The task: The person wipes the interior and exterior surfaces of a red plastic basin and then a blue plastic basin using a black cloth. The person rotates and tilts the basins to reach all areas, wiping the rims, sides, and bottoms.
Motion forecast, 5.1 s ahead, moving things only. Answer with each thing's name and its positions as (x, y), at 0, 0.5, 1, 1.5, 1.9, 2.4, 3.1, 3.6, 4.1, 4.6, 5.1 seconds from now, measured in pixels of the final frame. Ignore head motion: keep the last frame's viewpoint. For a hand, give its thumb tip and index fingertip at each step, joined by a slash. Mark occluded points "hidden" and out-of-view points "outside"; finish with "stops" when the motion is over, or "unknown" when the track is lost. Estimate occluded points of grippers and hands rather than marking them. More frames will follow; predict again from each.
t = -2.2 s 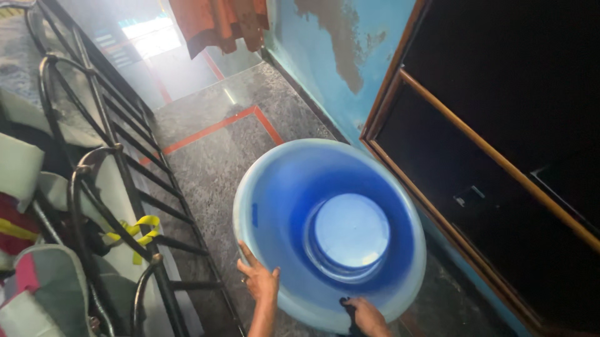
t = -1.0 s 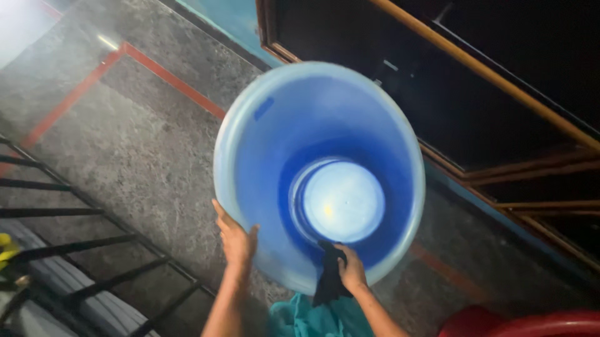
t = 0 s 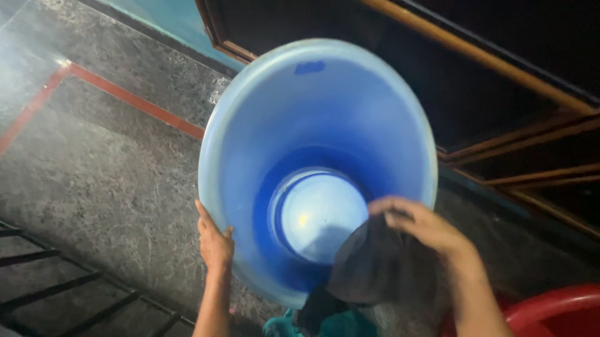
blue plastic basin: (318, 173) (323, 179) (320, 200) (321, 209) (310, 216) (295, 222) (292, 221) (287, 219) (290, 218) (307, 218) (323, 226)
black cloth: (375, 265) (330, 239) (312, 239) (326, 236) (298, 255) (307, 241) (305, 260) (293, 255) (291, 244) (281, 249) (297, 286)
left hand: (231, 228)/(194, 203) (233, 197)/(204, 187) (232, 196)/(204, 186) (238, 197)/(206, 189) (239, 197)/(207, 190) (241, 197)/(208, 190) (242, 198)/(209, 190) (241, 197)/(209, 189) (242, 199)/(211, 187) (240, 197)/(208, 188) (241, 193)/(209, 183)
right hand: (387, 217)/(373, 208) (335, 207)/(338, 187) (294, 202)/(295, 190) (328, 188)/(335, 180) (272, 232)/(272, 229) (285, 196)/(294, 183) (271, 226)/(268, 213) (278, 209)/(278, 197) (304, 183)/(305, 173) (295, 192)/(299, 175) (297, 273)/(293, 263)

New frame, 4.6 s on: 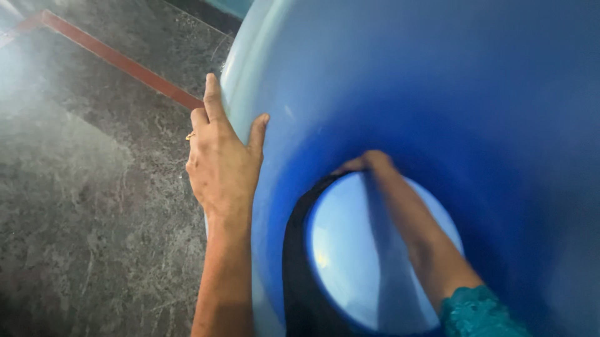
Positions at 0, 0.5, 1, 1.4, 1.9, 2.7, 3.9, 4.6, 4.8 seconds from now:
blue plastic basin: (408, 178) (434, 203) (434, 212) (436, 210) (446, 187) (415, 157) (382, 170) (446, 188) (464, 193)
black cloth: (300, 267) (320, 334) outside (374, 303) (364, 261) (409, 249) (387, 302) outside (322, 294)
left hand: (266, 117)/(204, 74) (269, 110)/(207, 64) (263, 117)/(200, 67) (263, 133)/(206, 75) (264, 136)/(218, 79) (386, 245)/(386, 183) (400, 249)/(408, 198) (476, 289)/(489, 280) (481, 244)/(473, 225)
right hand: (334, 177)/(339, 157) (322, 310)/(316, 292) outside (367, 211)/(370, 165) (353, 210)/(339, 194) (411, 166)/(420, 165) (465, 234)/(468, 220) (584, 290)/(584, 289) (596, 285)/(593, 282)

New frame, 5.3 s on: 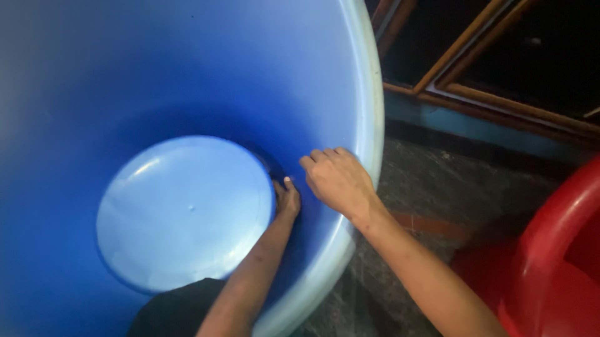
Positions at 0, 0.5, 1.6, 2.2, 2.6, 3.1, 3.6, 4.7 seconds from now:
blue plastic basin: (187, 154) (163, 164) (148, 191) (145, 205) (136, 215) (153, 197) (145, 138) (197, 116)
black cloth: (178, 309) (131, 313) (154, 332) outside outside outside (294, 233) (367, 174)
left hand: (289, 178)/(272, 182) (269, 266)/(263, 263) (274, 266)/(266, 254) (177, 332)/(162, 321) outside/(188, 333) (251, 335)/(257, 330) (300, 158)/(285, 156) (256, 151)/(270, 137)
right hand: (310, 172)/(312, 170) (301, 171)/(308, 174) (289, 179)/(291, 174) (289, 176)/(290, 173) (293, 168)/(294, 166) (309, 158)/(312, 158) (318, 192)/(316, 166) (413, 121)/(421, 57)

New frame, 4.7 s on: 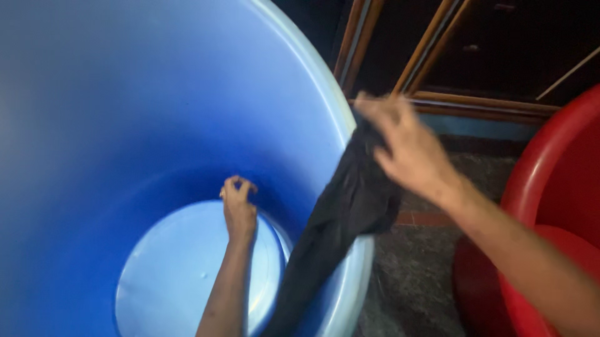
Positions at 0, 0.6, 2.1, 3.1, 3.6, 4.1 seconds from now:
blue plastic basin: (183, 187) (186, 186) (166, 188) (156, 217) (121, 224) (88, 212)
black cloth: (345, 211) (322, 225) (220, 197) (233, 187) (87, 148) (19, 238)
left hand: (244, 206)/(254, 191) (262, 211)/(242, 194) (228, 209)/(199, 204) (184, 214)/(176, 206) outside outside
right hand: (374, 156)/(365, 104) (326, 215)/(310, 196) (223, 186)/(185, 201) (241, 156)/(223, 151) (52, 63)/(29, 29) outside

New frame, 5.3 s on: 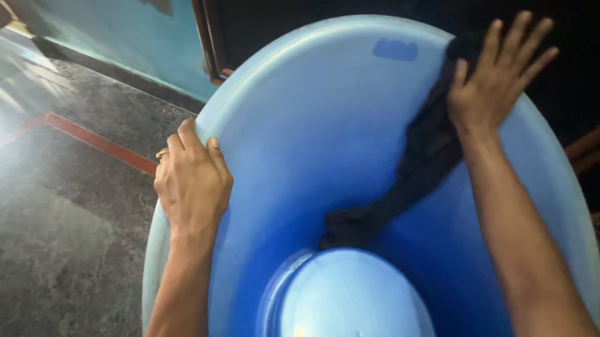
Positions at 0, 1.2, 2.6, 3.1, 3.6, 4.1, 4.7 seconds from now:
blue plastic basin: (366, 211) (362, 214) (382, 204) (368, 224) (391, 234) (394, 249) (368, 244)
black cloth: (427, 154) (331, 212) (295, 164) (463, 216) (353, 172) (274, 217) (236, 294)
left hand: (213, 141)/(188, 124) (227, 136)/(184, 123) (230, 131)/(205, 108) (244, 136)/(221, 110) (247, 137)/(212, 117) (216, 138)/(208, 123) (162, 212)/(199, 208)
right hand: (462, 68)/(496, 23) (301, 203)/(319, 168) (242, 73)/(245, 56) (530, 142)/(556, 133) (320, 109)/(340, 70) (262, 185)/(262, 154) (183, 228)/(163, 224)

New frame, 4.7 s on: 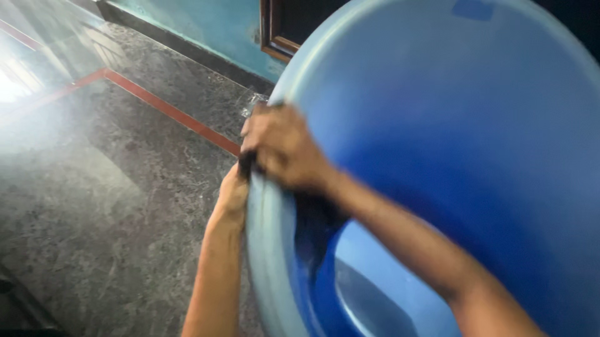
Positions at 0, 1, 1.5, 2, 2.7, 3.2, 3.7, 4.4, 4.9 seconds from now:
blue plastic basin: (427, 187) (446, 236) (444, 240) (445, 234) (438, 231) (434, 238) (441, 246) (450, 253) (448, 252)
black cloth: (309, 215) (303, 250) (300, 227) (327, 309) (321, 272) (289, 257) (322, 317) (334, 321) (339, 330)
left hand: (244, 146)/(271, 148) (261, 172)/(275, 175) (261, 173)/(272, 173) (279, 166)/(277, 175) (279, 165)/(273, 177) (278, 166)/(270, 176) (284, 168)/(276, 178) (308, 180)/(279, 177) (305, 179)/(279, 177)
right hand: (267, 156)/(252, 150) (262, 281)/(257, 262) (263, 230)/(287, 186) outside/(323, 306) (323, 306)/(310, 306) (268, 227)/(302, 191) (310, 323)/(321, 285) outside outside

